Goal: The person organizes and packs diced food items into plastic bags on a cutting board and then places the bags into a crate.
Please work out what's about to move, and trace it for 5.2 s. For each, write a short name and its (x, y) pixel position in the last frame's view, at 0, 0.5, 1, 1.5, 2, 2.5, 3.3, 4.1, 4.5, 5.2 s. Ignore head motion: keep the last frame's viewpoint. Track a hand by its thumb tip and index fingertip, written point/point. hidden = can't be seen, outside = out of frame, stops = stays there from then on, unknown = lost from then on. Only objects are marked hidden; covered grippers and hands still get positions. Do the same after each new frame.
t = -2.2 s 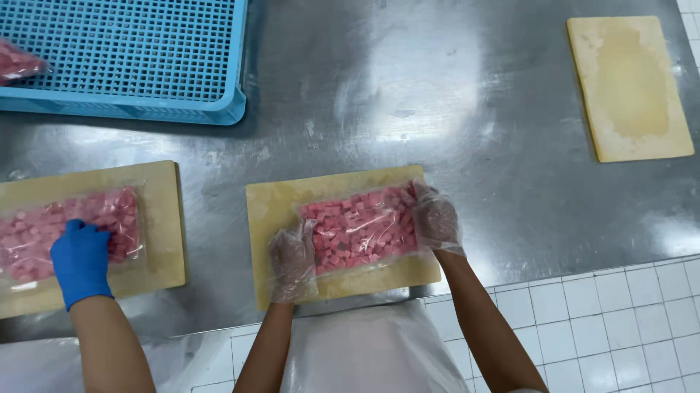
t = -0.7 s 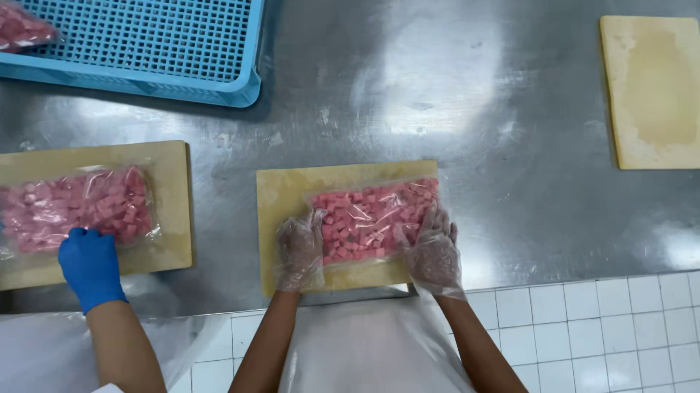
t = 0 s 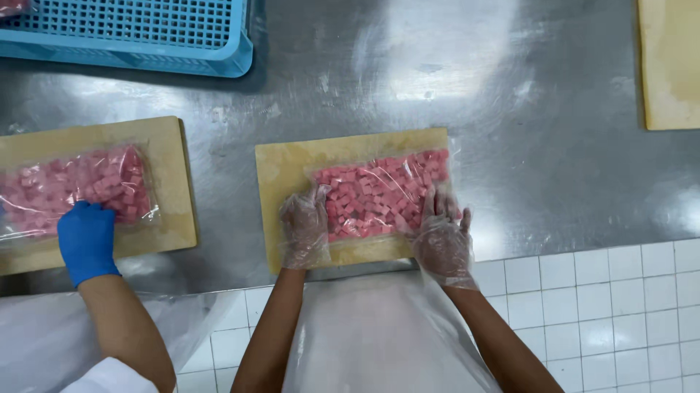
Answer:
left hand: (332, 193)/(312, 199) (329, 192)/(301, 190) (334, 190)/(311, 199) (335, 193)/(317, 204) (335, 190)/(318, 203) (333, 189)/(315, 202) (333, 189)/(314, 204) (331, 193)/(309, 204) (335, 189)/(312, 199) (325, 195)/(308, 210)
right hand: (402, 231)/(433, 188) (391, 213)/(430, 175) (378, 208)/(405, 167) (384, 216)/(408, 175) (411, 202)/(415, 184) (404, 193)/(407, 167) (409, 220)/(407, 193) (409, 238)/(431, 210) (412, 215)/(443, 193) (393, 230)/(433, 197)

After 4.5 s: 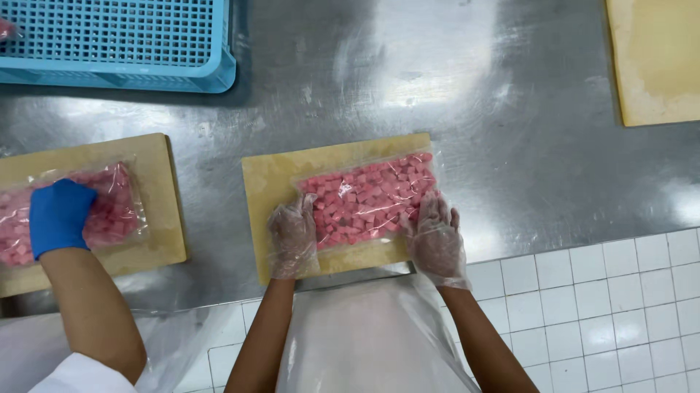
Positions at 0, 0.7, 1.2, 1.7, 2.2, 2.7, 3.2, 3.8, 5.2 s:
left hand: (320, 198)/(298, 209) (311, 204)/(295, 220) (319, 199)/(304, 219) (312, 199)/(297, 215) (310, 199)/(294, 217) (307, 200)/(301, 214) (309, 207)/(303, 218) (305, 196)/(301, 207) (296, 187)/(302, 200)
right hand: (396, 220)/(425, 197) (377, 235)/(415, 201) (430, 202)/(427, 197) (419, 198)/(421, 218) (338, 220)/(354, 185) (348, 206)/(357, 171) (368, 202)/(363, 193) (339, 230)/(347, 182) (305, 232)/(317, 187)

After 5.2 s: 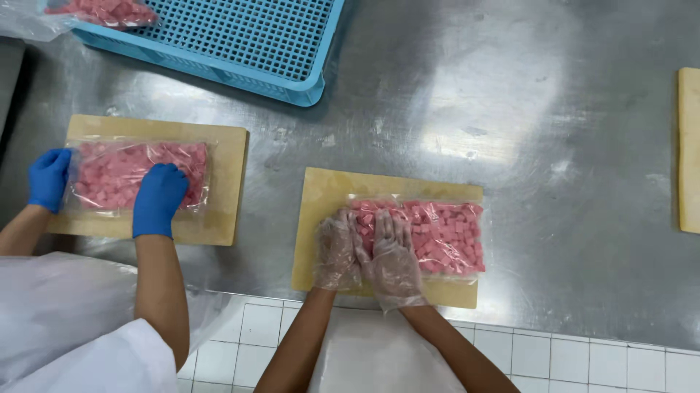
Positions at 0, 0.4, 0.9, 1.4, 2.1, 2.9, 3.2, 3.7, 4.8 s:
left hand: (356, 205)/(357, 219) (363, 213)/(354, 216) (358, 212)/(352, 215) (360, 215)/(351, 214) (355, 211)/(350, 211) (354, 220)/(351, 198) (352, 218)/(350, 196) (360, 218)/(346, 188) (348, 245)/(351, 229)
right hand: (354, 248)/(376, 210) (380, 235)/(389, 212) (388, 208)/(389, 192) (389, 220)/(392, 216) (364, 227)/(356, 199) (362, 259)/(367, 217) (366, 249)/(376, 219) (365, 260)/(377, 229) (362, 245)/(367, 235)

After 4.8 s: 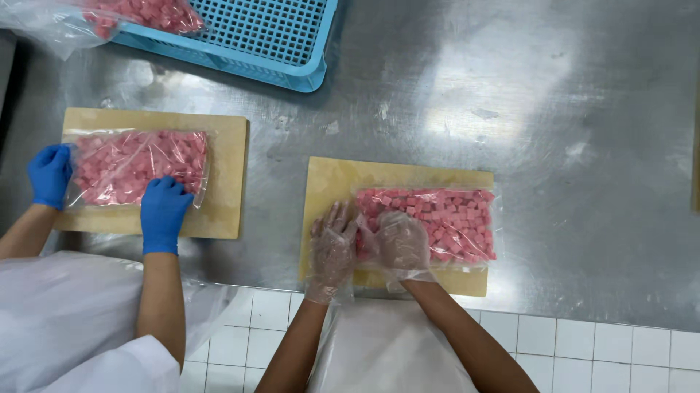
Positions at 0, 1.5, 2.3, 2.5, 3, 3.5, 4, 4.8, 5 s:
left hand: (355, 234)/(358, 218) (358, 214)/(353, 196) (368, 231)/(366, 195) (371, 233)/(361, 194) (363, 226)/(360, 189) (359, 218)/(362, 187) (365, 223)/(366, 197) (364, 215)/(363, 188) (363, 215)/(362, 188)
right hand: (370, 234)/(375, 224) (374, 229)/(375, 215) (366, 274)/(374, 223) (365, 275)/(373, 227) (371, 234)/(385, 197) (382, 218)/(388, 185) (392, 203)/(396, 183) (385, 188)/(388, 185) (389, 202)/(388, 195)

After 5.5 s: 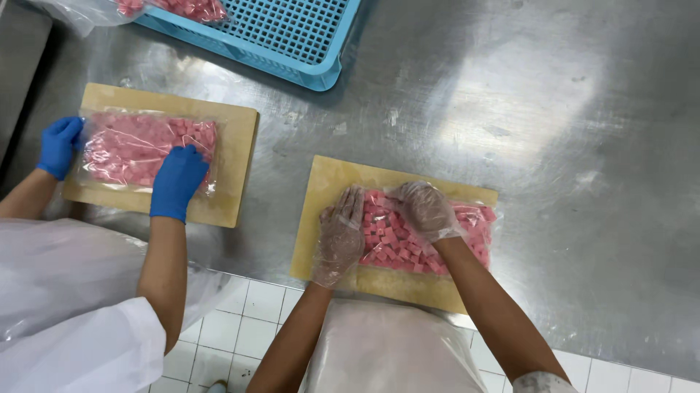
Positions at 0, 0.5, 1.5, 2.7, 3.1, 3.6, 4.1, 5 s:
left hand: (358, 227)/(363, 193) (355, 228)/(360, 192) (358, 228)/(360, 193) (362, 226)/(364, 197) (361, 229)/(363, 197) (359, 229)/(366, 194) (365, 221)/(363, 195) (359, 240)/(366, 212)
right hand: (386, 213)/(401, 207) (403, 230)/(393, 205) (389, 225)/(398, 215) (370, 210)/(394, 193) (378, 220)/(384, 205) (393, 202)/(389, 193) (379, 236)/(392, 205) (402, 288)/(421, 243)

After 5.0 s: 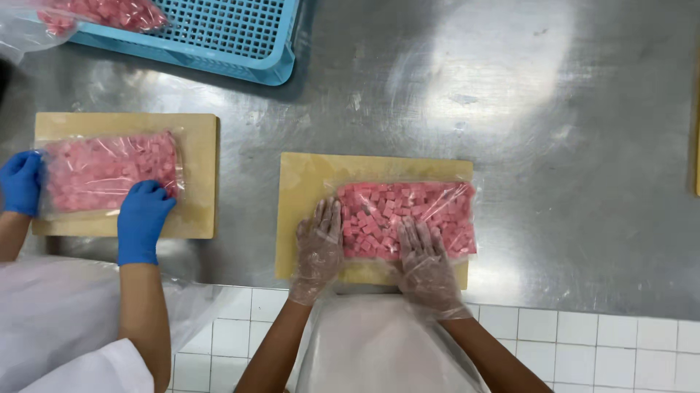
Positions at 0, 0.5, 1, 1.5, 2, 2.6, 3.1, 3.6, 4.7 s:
left hand: (337, 231)/(339, 202) (340, 235)/(340, 203) (339, 221)/(334, 195) (338, 229)/(340, 193) (338, 221)/(339, 194) (337, 230)/(342, 191) (336, 234)/(342, 191) (336, 224)/(338, 187) (312, 187)/(305, 181)
right hand: (386, 273)/(398, 224) (386, 268)/(383, 234) (401, 268)/(383, 236) (382, 272)/(383, 243) (398, 207)/(423, 169) (477, 199)/(478, 198) (472, 189)/(474, 190) (473, 227)/(472, 230) (472, 240)/(476, 250)

